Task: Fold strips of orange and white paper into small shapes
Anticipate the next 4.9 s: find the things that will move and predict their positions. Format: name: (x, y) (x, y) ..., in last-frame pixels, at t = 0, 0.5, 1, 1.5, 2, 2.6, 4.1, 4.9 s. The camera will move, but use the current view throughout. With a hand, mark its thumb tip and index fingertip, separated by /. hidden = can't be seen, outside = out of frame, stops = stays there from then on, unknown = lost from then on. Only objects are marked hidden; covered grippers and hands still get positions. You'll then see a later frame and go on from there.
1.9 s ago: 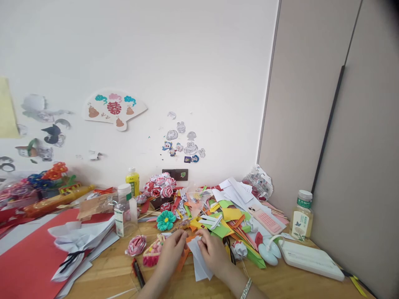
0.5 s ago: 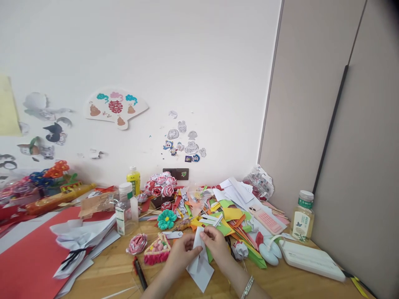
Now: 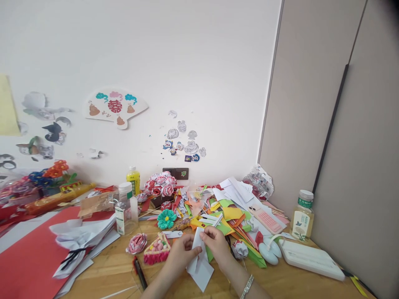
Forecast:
white paper strip: (198, 246) (198, 246) (198, 247) (199, 263) (199, 263) (201, 255) (203, 245) (202, 246)
left hand: (201, 249)/(201, 243) (202, 250)/(201, 245) (204, 252)/(202, 246) (200, 237)/(198, 244) (200, 238)/(196, 245) (203, 244)/(196, 251) (205, 247)/(197, 255) (207, 255)/(202, 256)
right hand: (201, 233)/(203, 238) (203, 230)/(203, 234) (204, 231)/(205, 237) (201, 238)/(203, 244) (202, 238)/(204, 244) (207, 231)/(209, 239) (212, 226)/(213, 234) (211, 227)/(211, 235)

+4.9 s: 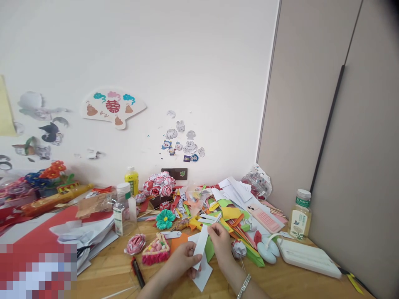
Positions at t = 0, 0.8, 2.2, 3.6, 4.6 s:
white paper strip: (201, 246) (200, 246) (200, 237) (200, 237) (198, 242)
left hand: (206, 255)/(200, 256) (204, 252)/(202, 260) (201, 246)/(197, 253) (202, 245)/(196, 252) (201, 241)/(200, 253)
right hand: (210, 227)/(210, 235) (210, 227)/(210, 234) (200, 233)/(202, 241) (202, 229)/(206, 242) unknown

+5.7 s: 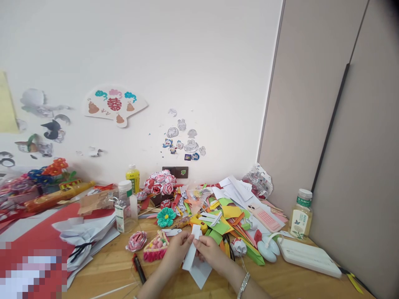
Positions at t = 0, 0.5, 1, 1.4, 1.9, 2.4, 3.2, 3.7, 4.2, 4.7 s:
white paper strip: (192, 248) (192, 253) (192, 250) (190, 235) (186, 242) (197, 249) (200, 255) stops
left hand: (196, 234)/(193, 244) (196, 232)/(191, 242) (200, 237)/(197, 244) (189, 226)/(191, 232) (184, 230)/(186, 231) (196, 233)/(195, 234) (197, 231)/(195, 241) stops
right hand: (195, 239)/(197, 252) (192, 246)/(196, 259) (194, 244)/(198, 257) (189, 250)/(196, 257) (194, 247)/(196, 255) (201, 235)/(197, 227) (202, 235)/(198, 234) (199, 240)/(194, 237) (198, 236)/(198, 238) (198, 237)/(199, 239)

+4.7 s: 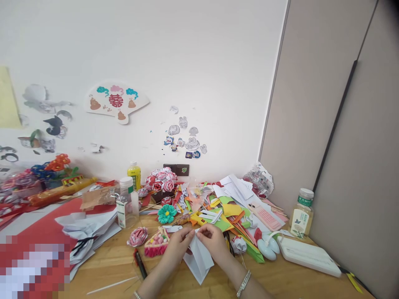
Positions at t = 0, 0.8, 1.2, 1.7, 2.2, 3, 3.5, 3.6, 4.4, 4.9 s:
white paper strip: (200, 253) (199, 251) (196, 242) (195, 221) (196, 221) (198, 222) (197, 222) (197, 222) (198, 223) (202, 224)
left hand: (197, 231)/(197, 239) (193, 229)/(193, 236) (192, 234)/(195, 238) (190, 225)/(189, 230) (194, 228)/(189, 234) (200, 233)/(192, 236) (198, 232)/(192, 238) (198, 231)/(192, 239) (201, 234)/(196, 243) (204, 238)/(199, 245)
right hand: (198, 234)/(199, 236) (200, 231)/(198, 236) (199, 233)/(197, 236) (198, 238)/(191, 234) (195, 240)/(194, 239) (200, 233)/(198, 234) (199, 233)/(197, 233) (198, 235)/(197, 233) (200, 233)/(198, 231) (200, 234)/(198, 229)

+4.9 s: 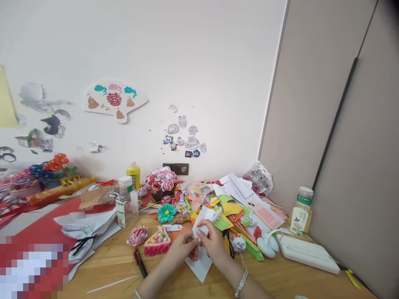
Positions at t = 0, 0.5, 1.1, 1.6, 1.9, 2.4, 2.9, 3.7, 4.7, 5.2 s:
white paper strip: (201, 223) (198, 223) (200, 222) (199, 223) (192, 233) (193, 246) (192, 246) (194, 249) (194, 249) (195, 253)
left hand: (203, 236)/(198, 244) (199, 233)/(193, 240) (202, 235)/(197, 243) (199, 233)/(201, 248) (194, 225)/(194, 230) (199, 233)/(200, 237) (198, 232)/(199, 237) (202, 233)/(202, 238) (201, 234)/(201, 239) (200, 237)/(201, 242)
right hand: (199, 232)/(197, 228) (201, 229)/(200, 218) (197, 231)/(198, 243) (198, 232)/(201, 245) (192, 245)/(196, 255) (203, 223)/(200, 232) (203, 224)/(198, 236) (199, 229)/(199, 240) (199, 233)/(203, 242) (200, 230)/(204, 240)

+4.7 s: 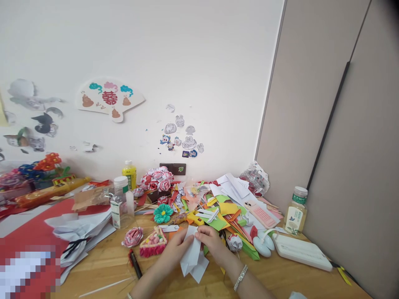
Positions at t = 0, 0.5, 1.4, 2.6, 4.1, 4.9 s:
white paper strip: (191, 250) (191, 254) (189, 252) (193, 221) (189, 222) (191, 232)
left hand: (198, 234)/(198, 239) (196, 238)/(198, 243) (189, 230)/(187, 237) (194, 229)/(190, 236) (188, 230)/(185, 233) (186, 228)/(189, 227)
right hand: (196, 233)/(199, 242) (196, 231)/(200, 241) (195, 235)/(196, 245) (195, 232)/(195, 235) (204, 221)/(202, 216) (201, 227)/(197, 224)

